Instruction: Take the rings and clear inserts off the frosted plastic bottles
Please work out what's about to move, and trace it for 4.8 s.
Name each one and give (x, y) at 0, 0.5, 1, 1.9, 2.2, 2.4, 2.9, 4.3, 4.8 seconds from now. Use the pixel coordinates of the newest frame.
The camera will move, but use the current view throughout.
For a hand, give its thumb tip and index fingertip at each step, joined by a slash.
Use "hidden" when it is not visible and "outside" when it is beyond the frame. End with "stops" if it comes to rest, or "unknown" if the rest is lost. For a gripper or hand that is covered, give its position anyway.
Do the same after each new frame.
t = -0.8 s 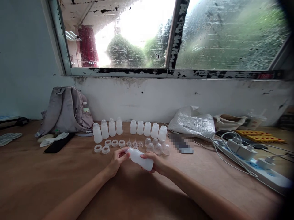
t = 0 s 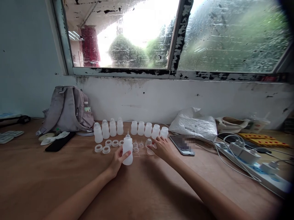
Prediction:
frosted plastic bottle: (128, 154) (128, 153) (128, 156) (131, 161) (132, 164) (132, 166) (135, 166) (133, 133) (128, 127)
screw ring with clear nipple: (128, 141) (135, 143) (137, 147) (141, 155) (143, 160) (143, 161) (145, 160) (133, 123) (127, 120)
clear dome cap: (151, 149) (147, 140) (144, 143) (144, 153) (146, 158) (146, 160) (148, 158) (132, 120) (127, 117)
left hand: (130, 151)/(131, 147) (129, 150)/(130, 146) (131, 152)/(132, 149) (135, 159)/(135, 154) (127, 154)/(135, 160) (128, 157)/(135, 160) (131, 159)/(138, 159) (135, 123)/(133, 119) (130, 119)/(128, 116)
right hand: (148, 145)/(152, 145) (151, 139)/(149, 134) (149, 139)/(147, 142) (147, 142)/(155, 152) (150, 148)/(153, 158) (149, 149)/(151, 159) (150, 147)/(152, 158) (144, 151)/(145, 158) (143, 154)/(144, 159)

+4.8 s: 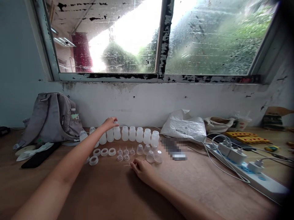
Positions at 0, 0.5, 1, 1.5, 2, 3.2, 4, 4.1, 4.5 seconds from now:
white screw ring: (94, 161) (94, 161) (94, 161) (93, 160) (91, 160) (125, 172) (130, 164) (130, 166) (132, 164)
clear silicone nipple: (126, 157) (126, 157) (126, 157) (126, 157) (125, 171) (128, 173) (130, 162) stops
left hand: (119, 125)/(118, 121) (120, 127)/(119, 120) (116, 133)/(112, 136) (98, 160)/(98, 157) (98, 160)/(99, 159) (123, 177)/(126, 174) (130, 159)/(130, 161) (130, 160)/(131, 162) (132, 166)/(132, 162)
right hand: (132, 163)/(134, 168) (132, 163)/(134, 167) (132, 164)/(133, 166) (128, 158)/(130, 154) (127, 175)/(127, 171) (128, 178)/(128, 168) (131, 173)/(130, 162) (132, 169)/(132, 166) (134, 165)/(136, 169)

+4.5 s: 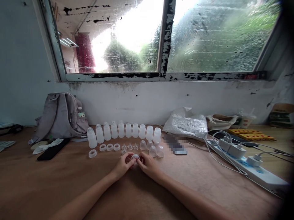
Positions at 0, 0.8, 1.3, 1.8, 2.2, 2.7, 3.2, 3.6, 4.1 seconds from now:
frosted plastic bottle: (129, 130) (129, 130) (129, 130) (129, 130) (127, 130) (128, 135) (137, 158) (140, 155) (140, 156)
white screw ring: (135, 158) (136, 162) (138, 159) (131, 153) (126, 149) (124, 149) (125, 149) (128, 151) (130, 153)
clear silicone nipple: (135, 157) (136, 162) (134, 159) (128, 153) (124, 149) (122, 149) (123, 149) (124, 150) (127, 153)
left hand: (135, 159)/(135, 156) (135, 166)/(138, 160) (133, 156)/(133, 152) (128, 151)/(129, 155) (124, 148)/(125, 153) (121, 146)/(125, 152) (122, 147)/(125, 152) (124, 148)/(126, 152) (126, 150)/(126, 154)
right hand: (137, 158)/(140, 162) (139, 161)/(140, 162) (139, 159)/(139, 159) (138, 156)/(136, 151) (130, 128)/(129, 123) (131, 130)/(132, 129) (136, 162)/(137, 150) (140, 160)/(139, 149) (141, 159)/(139, 149)

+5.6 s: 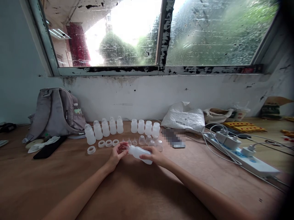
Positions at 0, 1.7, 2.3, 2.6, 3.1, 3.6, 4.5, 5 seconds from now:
frosted plastic bottle: (143, 156) (141, 159) (140, 162) (141, 161) (132, 162) (125, 159) (129, 165) (130, 166)
white screw ring: (131, 150) (133, 149) (134, 151) (133, 147) (132, 147) (127, 146) (136, 153) (137, 154)
clear silicone nipple: (128, 148) hidden hidden (131, 142) (132, 141) (128, 141) (139, 149) (140, 150)
clear dome cap: (152, 145) (152, 145) (152, 145) (152, 145) (152, 145) (151, 146) (142, 144) (140, 150)
right hand: (140, 156)/(139, 153) (140, 152)/(136, 159) (137, 163)/(136, 158) (138, 158)/(136, 158) (136, 157)/(131, 161) (153, 143)/(150, 140) (147, 142)/(144, 142) (143, 147)/(141, 146)

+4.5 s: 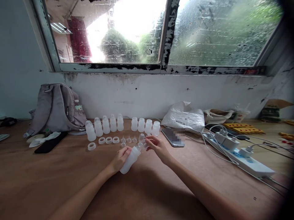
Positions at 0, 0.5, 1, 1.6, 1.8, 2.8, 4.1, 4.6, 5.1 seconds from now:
frosted plastic bottle: (129, 162) (130, 162) (131, 161) (127, 124) stops
white screw ring: (136, 150) (137, 151) (134, 148) (128, 117) stops
clear dome cap: (143, 141) (140, 148) (135, 144) (128, 115) stops
white screw ring: (92, 146) (92, 146) (92, 146) (92, 146) (92, 146) (93, 146) (123, 153) (124, 154) (126, 151)
clear silicone nipple: (123, 144) (123, 144) (123, 144) (123, 144) (123, 144) (123, 144) (125, 153) (125, 153) (126, 150)
left hand: (132, 149)/(134, 154) (132, 150)/(135, 155) (130, 150)/(133, 147) (111, 144)/(113, 142) (110, 144)/(113, 141) (109, 145)/(106, 140) (126, 156)/(127, 149) (126, 153)/(127, 150) (124, 146)/(126, 148)
right hand: (147, 140)/(145, 140) (143, 144)/(141, 144) (137, 141)/(136, 141) (127, 116)/(127, 114) (126, 115)/(127, 112) (123, 138)/(123, 138) (133, 152)/(127, 147) (133, 152)/(127, 148) (130, 152)/(129, 150)

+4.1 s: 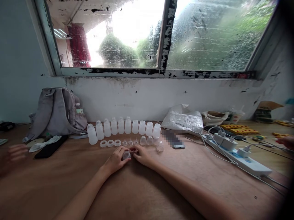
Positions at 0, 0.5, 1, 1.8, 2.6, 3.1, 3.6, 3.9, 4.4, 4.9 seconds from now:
frosted plastic bottle: (135, 126) (135, 126) (135, 126) (135, 126) (135, 126) (135, 128) (139, 146) (137, 149) (135, 146) (135, 146)
white screw ring: (126, 155) (127, 157) (129, 153) (132, 153) (126, 150) (126, 149) (124, 146) stops
clear silicone nipple: (128, 155) (128, 156) (129, 152) (131, 153) (123, 150) (124, 150) (121, 146) stops
left hand: (129, 158)/(130, 152) (129, 156)/(130, 152) (127, 149)/(129, 150) (131, 157)/(132, 157) (127, 154)/(124, 150) (127, 153)/(123, 152) (124, 149)/(121, 147) (125, 150)/(121, 147) (123, 146)/(122, 145) (123, 145)/(122, 145)
right hand: (136, 154)/(129, 150) (136, 155)/(129, 151) (132, 154)/(132, 153) (136, 154)/(134, 151) (137, 140)/(134, 136) (135, 129)/(134, 126) (138, 138)/(139, 134) (133, 153)/(135, 140) (138, 151)/(136, 143) (138, 151)/(135, 141)

